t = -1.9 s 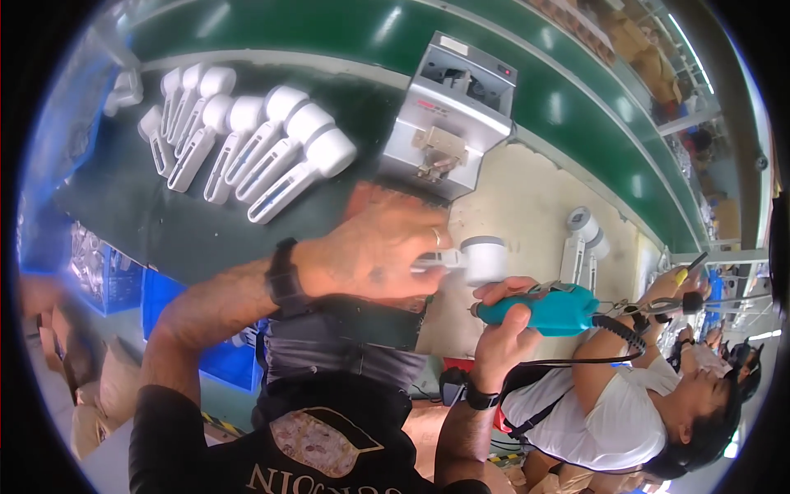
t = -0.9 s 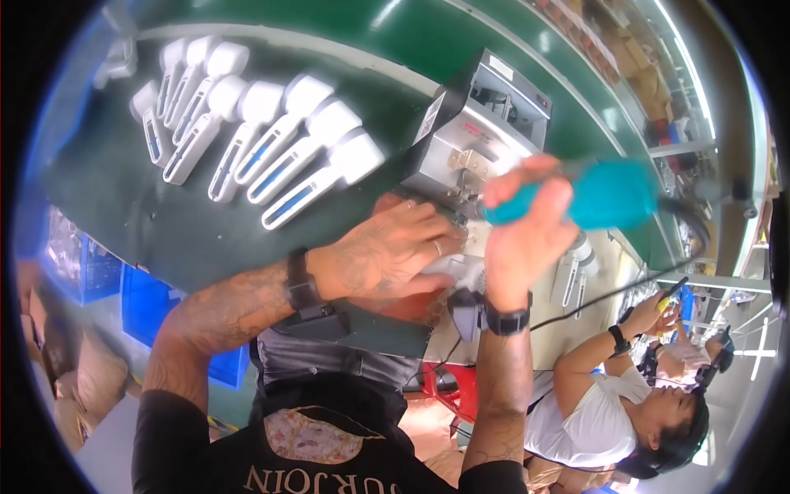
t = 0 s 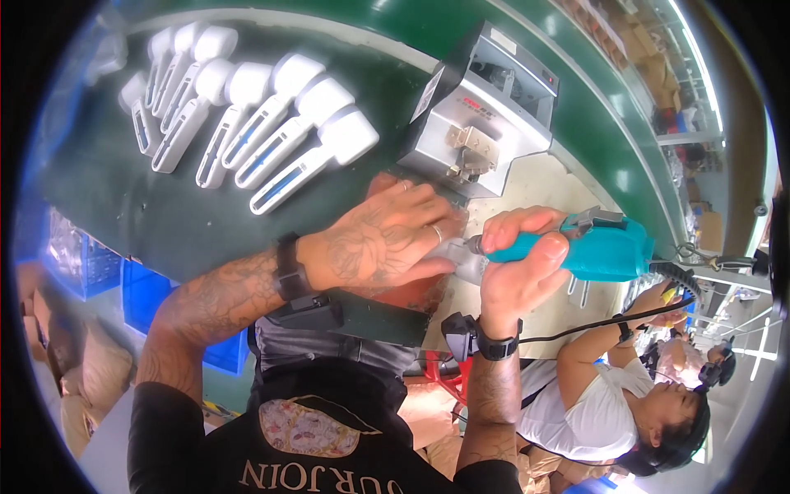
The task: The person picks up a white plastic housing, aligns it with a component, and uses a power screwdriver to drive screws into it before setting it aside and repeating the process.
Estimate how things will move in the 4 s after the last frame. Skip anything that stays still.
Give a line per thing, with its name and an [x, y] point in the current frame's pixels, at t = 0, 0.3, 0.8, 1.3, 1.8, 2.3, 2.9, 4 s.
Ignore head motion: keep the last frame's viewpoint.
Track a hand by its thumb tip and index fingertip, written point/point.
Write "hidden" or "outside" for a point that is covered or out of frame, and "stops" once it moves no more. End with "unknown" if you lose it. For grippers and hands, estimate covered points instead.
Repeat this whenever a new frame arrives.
teal power screwdriver: [570, 247] [598, 219] [570, 173] [574, 292] [566, 290] [547, 392] [541, 383] [576, 349]
white plastic housing: [454, 257] [453, 260] [445, 254] [448, 257] [453, 257] [197, 179] [115, 145] [115, 145]
white plastic housing: [578, 248] [578, 248] [578, 248] [578, 248] [578, 248] [578, 248] [578, 248] [469, 270]
left hand: [442, 266]/[454, 233] [440, 264]/[449, 228] [431, 260]/[451, 231] [431, 260]/[453, 227] [430, 260]/[456, 233] [209, 208]/[192, 175] [570, 264]/[561, 234] [444, 276]/[456, 250]
right hand: [563, 246]/[529, 219] [597, 199]/[553, 163] [555, 162]/[522, 146] [571, 304]/[534, 238] [539, 289]/[515, 256] [570, 420]/[539, 362] [520, 407]/[503, 348] [575, 366]/[541, 295]

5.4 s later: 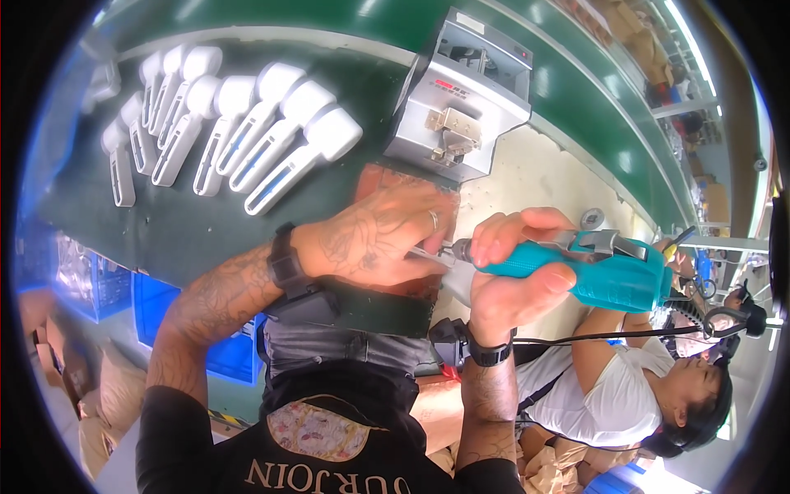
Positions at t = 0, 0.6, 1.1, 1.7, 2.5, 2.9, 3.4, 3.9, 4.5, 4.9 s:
teal power screwdriver: [578, 269] [578, 274] [585, 136] [586, 207] [558, 206] [557, 121] [583, 236] [565, 253] [567, 323] [558, 342]
white plastic housing: [444, 263] [447, 262] [447, 236] [453, 240] [445, 238] [443, 235] [454, 237] [450, 236] [450, 292] [91, 190]
left hand: [433, 266]/[423, 244] [437, 264]/[449, 236] [429, 252]/[447, 212] [431, 252]/[442, 215] [429, 250]/[443, 206] [432, 253]/[439, 215] [431, 242]/[442, 210] [430, 243]/[445, 215] [407, 300]/[412, 284] [110, 208]/[95, 200]
right hand: [578, 290]/[524, 205] [578, 294]/[525, 207] [583, 118]/[531, 95] [570, 187]/[524, 155] [551, 206]/[513, 183] [544, 102]/[510, 94] [597, 239]/[540, 180] [558, 254]/[517, 213] [596, 343]/[548, 279] [579, 368]/[538, 304]

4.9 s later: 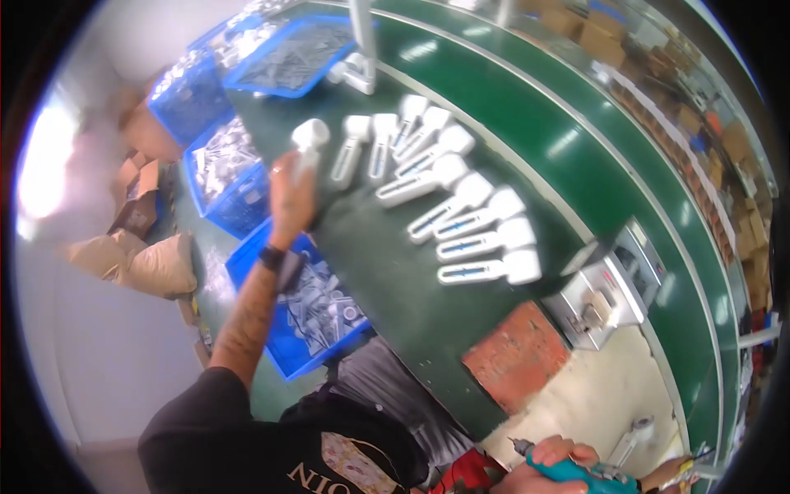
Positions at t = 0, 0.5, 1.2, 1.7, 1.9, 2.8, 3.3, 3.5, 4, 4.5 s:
teal power screwdriver: [578, 473] outside [576, 475] [580, 457] [599, 458] [645, 355] [631, 385] [629, 384] [659, 341] [664, 330]
white plastic housing: [306, 147] [331, 158] stops
white plastic housing: [631, 441] [631, 441] [615, 422] [555, 388] [547, 390] [544, 378] stops
left hand: [311, 174]/[303, 156] [618, 408]/[625, 389] [604, 427]/[608, 414] [536, 393]/[553, 380] [534, 389]/[549, 373] [531, 381]/[553, 362] [531, 383]/[551, 362] [532, 382]/[550, 361] [530, 377]/[550, 360] [525, 370]/[552, 360]
right hand: outside/[577, 444] outside/[562, 460] [564, 465]/[574, 449] [568, 456]/[570, 424] [597, 464]/[591, 417] [642, 348]/[625, 320] [627, 383]/[614, 355] [621, 379]/[605, 360] [654, 329]/[639, 307] [655, 313]/[640, 295]

